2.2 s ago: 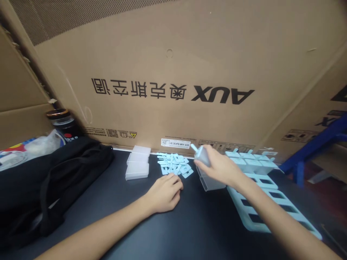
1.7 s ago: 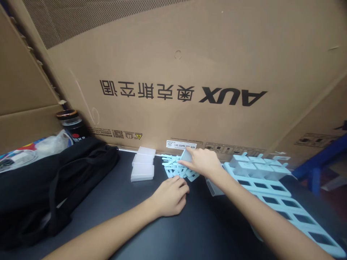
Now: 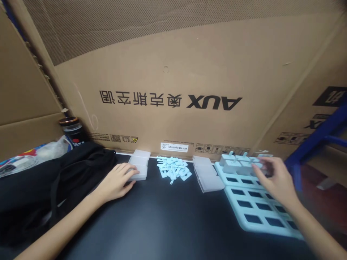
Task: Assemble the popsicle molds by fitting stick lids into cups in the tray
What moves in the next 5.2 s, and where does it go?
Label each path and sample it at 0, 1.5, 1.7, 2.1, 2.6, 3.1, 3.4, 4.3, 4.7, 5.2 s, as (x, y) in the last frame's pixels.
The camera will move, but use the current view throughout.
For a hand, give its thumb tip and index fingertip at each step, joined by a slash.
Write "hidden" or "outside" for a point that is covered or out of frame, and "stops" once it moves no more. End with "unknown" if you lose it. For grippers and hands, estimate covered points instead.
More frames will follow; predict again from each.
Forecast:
translucent popsicle cup: (266, 170) (280, 168) (262, 160) (189, 154) (176, 155) (139, 159) stops
light blue stick lid: (266, 163) (285, 160) (259, 151) (181, 152) hidden hidden hidden hidden hidden hidden
left hand: (133, 181)/(139, 174) (133, 178)/(132, 161) (131, 178)/(131, 160) (132, 179)/(134, 165) (133, 178)/(134, 165) (133, 178)/(135, 165) (133, 178)/(135, 166) (132, 179)/(134, 167) (131, 178)/(131, 165) (136, 185)/(142, 183)
right hand: (253, 165)/(257, 161) (267, 162)/(284, 167) (246, 157)/(253, 152) (184, 157)/(190, 149) (173, 159)/(176, 153) (139, 153)/(142, 148) (142, 153)/(145, 149) (244, 171)/(254, 169) (239, 171)/(251, 176) (239, 171)/(250, 177)

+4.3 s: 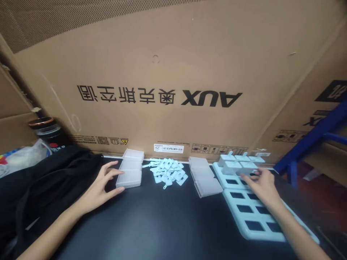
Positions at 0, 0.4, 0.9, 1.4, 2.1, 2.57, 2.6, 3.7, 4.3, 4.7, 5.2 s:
translucent popsicle cup: (247, 172) (247, 170) (247, 171) (251, 166) (188, 163) (184, 163) (184, 163) (200, 162) stops
light blue stick lid: (249, 165) (248, 164) (249, 165) (255, 159) (178, 162) (172, 165) (172, 166) hidden hidden hidden hidden
left hand: (122, 187)/(123, 173) (121, 185)/(121, 170) (125, 195)/(132, 193) (180, 223)/(183, 220) (180, 210)/(180, 207) stops
right hand: (243, 171)/(253, 169) (238, 171)/(250, 177) (237, 172)/(249, 178) (242, 167)/(256, 170) (183, 167)/(185, 156) (180, 167)/(181, 156) (179, 167)/(181, 156) (198, 162)/(195, 155) (239, 160)/(243, 150) (222, 170)/(235, 176) (220, 170)/(234, 177)

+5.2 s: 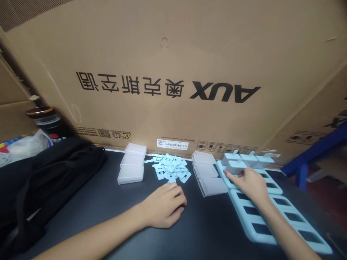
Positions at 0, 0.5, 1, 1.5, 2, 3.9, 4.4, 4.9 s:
translucent popsicle cup: (235, 170) (238, 168) (192, 156) (176, 155) (209, 165) (208, 171) hidden hidden
light blue stick lid: (237, 163) (244, 161) (185, 152) hidden hidden hidden hidden hidden
translucent popsicle cup: (262, 165) (262, 165) (262, 165) (262, 165) hidden hidden (198, 157) (181, 157)
light blue stick lid: (265, 159) (265, 159) (265, 159) (265, 159) (265, 159) hidden (190, 155) (170, 161)
right hand: (225, 169)/(240, 178) (230, 168)/(240, 172) (187, 160)/(193, 150) (167, 161)/(176, 147) (208, 173)/(205, 158) unknown

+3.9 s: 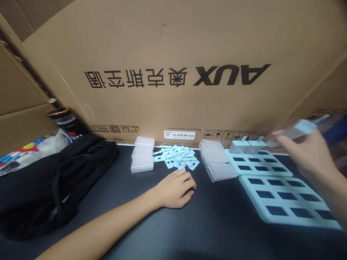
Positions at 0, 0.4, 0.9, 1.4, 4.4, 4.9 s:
translucent popsicle cup: hidden (205, 144) (188, 144) (203, 146) (211, 148) (211, 148)
light blue stick lid: hidden (196, 141) (176, 148) hidden hidden hidden
translucent popsicle cup: (254, 149) (254, 149) (254, 149) (254, 149) hidden (203, 142)
light blue stick lid: (257, 143) (257, 143) (257, 143) (257, 143) hidden (196, 139)
left hand: (192, 191)/(193, 190) (192, 192)/(193, 190) (191, 192)/(192, 189) (191, 192)/(193, 189) (174, 185)/(173, 184) (174, 185)/(173, 184)

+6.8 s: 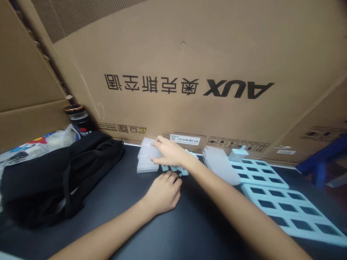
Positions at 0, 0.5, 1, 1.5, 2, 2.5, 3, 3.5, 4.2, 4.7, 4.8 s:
translucent popsicle cup: (236, 157) (236, 157) (236, 157) (236, 156) (245, 151) (207, 147) (179, 153) (142, 159) (160, 161) hidden hidden
light blue stick lid: (240, 151) (240, 151) (240, 151) (239, 150) (251, 145) (197, 149) hidden hidden hidden hidden hidden
translucent popsicle cup: (228, 176) (228, 176) (228, 176) (228, 176) (228, 176) (228, 176) (228, 176) (228, 176) (219, 175) (205, 172) (202, 170)
left hand: (179, 188)/(179, 185) (179, 189)/(179, 183) (164, 174)/(171, 166) (149, 170)/(154, 164) (146, 172)/(144, 157) (140, 169)/(137, 158) (141, 170)/(137, 158) (141, 170)/(135, 155) (160, 171)/(161, 157) (178, 189)/(180, 170) (181, 193)/(183, 174)
right hand: (153, 158)/(153, 146) (146, 153)/(150, 145) (245, 150)/(253, 149) (228, 155)/(240, 160) (236, 149)/(244, 149) (201, 149)/(210, 142) (177, 158)/(180, 150) (145, 168)/(149, 158) (218, 185)/(217, 158) (204, 181)/(204, 160) (201, 179)/(201, 160)

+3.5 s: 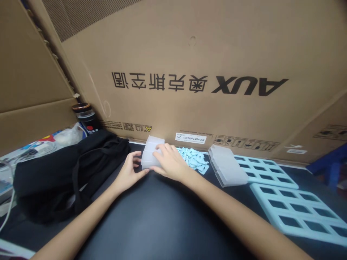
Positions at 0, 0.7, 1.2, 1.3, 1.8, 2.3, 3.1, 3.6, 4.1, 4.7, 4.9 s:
translucent popsicle cup: (151, 157) (167, 160) hidden hidden hidden hidden hidden hidden hidden hidden hidden
translucent popsicle cup: (234, 176) (227, 175) (213, 171) (210, 169) hidden hidden hidden hidden hidden hidden hidden
translucent popsicle cup: hidden hidden (188, 175) (189, 178) (198, 186) (207, 197) (218, 209) (225, 211) (226, 216) (220, 214) (220, 213)
translucent popsicle cup: hidden hidden (173, 156) (172, 158) (172, 172) (171, 178) (186, 186) (182, 181) stops
translucent popsicle cup: hidden hidden hidden hidden hidden hidden (198, 187) (196, 187) (196, 187) (189, 187) (189, 187)
translucent popsicle cup: hidden hidden hidden hidden hidden (216, 177) (223, 187) (223, 187) (223, 187) (220, 190) (219, 187)
translucent popsicle cup: hidden hidden hidden hidden hidden (215, 155) (215, 161) (218, 164) (226, 168) (229, 155) (230, 155)
left hand: (148, 169)/(141, 153) (167, 170)/(168, 156) (186, 188)/(188, 169) (189, 192)/(191, 173) (197, 201)/(202, 183) (196, 202)/(204, 190) (192, 205)/(194, 203) (219, 245)/(219, 237) (227, 235)/(235, 224) (230, 227)/(222, 206) (231, 228)/(219, 203)
right hand: (153, 167)/(157, 156) (226, 185)/(224, 157) (212, 180)/(211, 160) (209, 179)/(209, 159) (190, 157)/(196, 144) (215, 175)/(214, 146) (215, 173)/(212, 153) (221, 178)/(216, 161) (229, 181)/(221, 159) (227, 163)/(224, 151) (227, 165)/(226, 152)

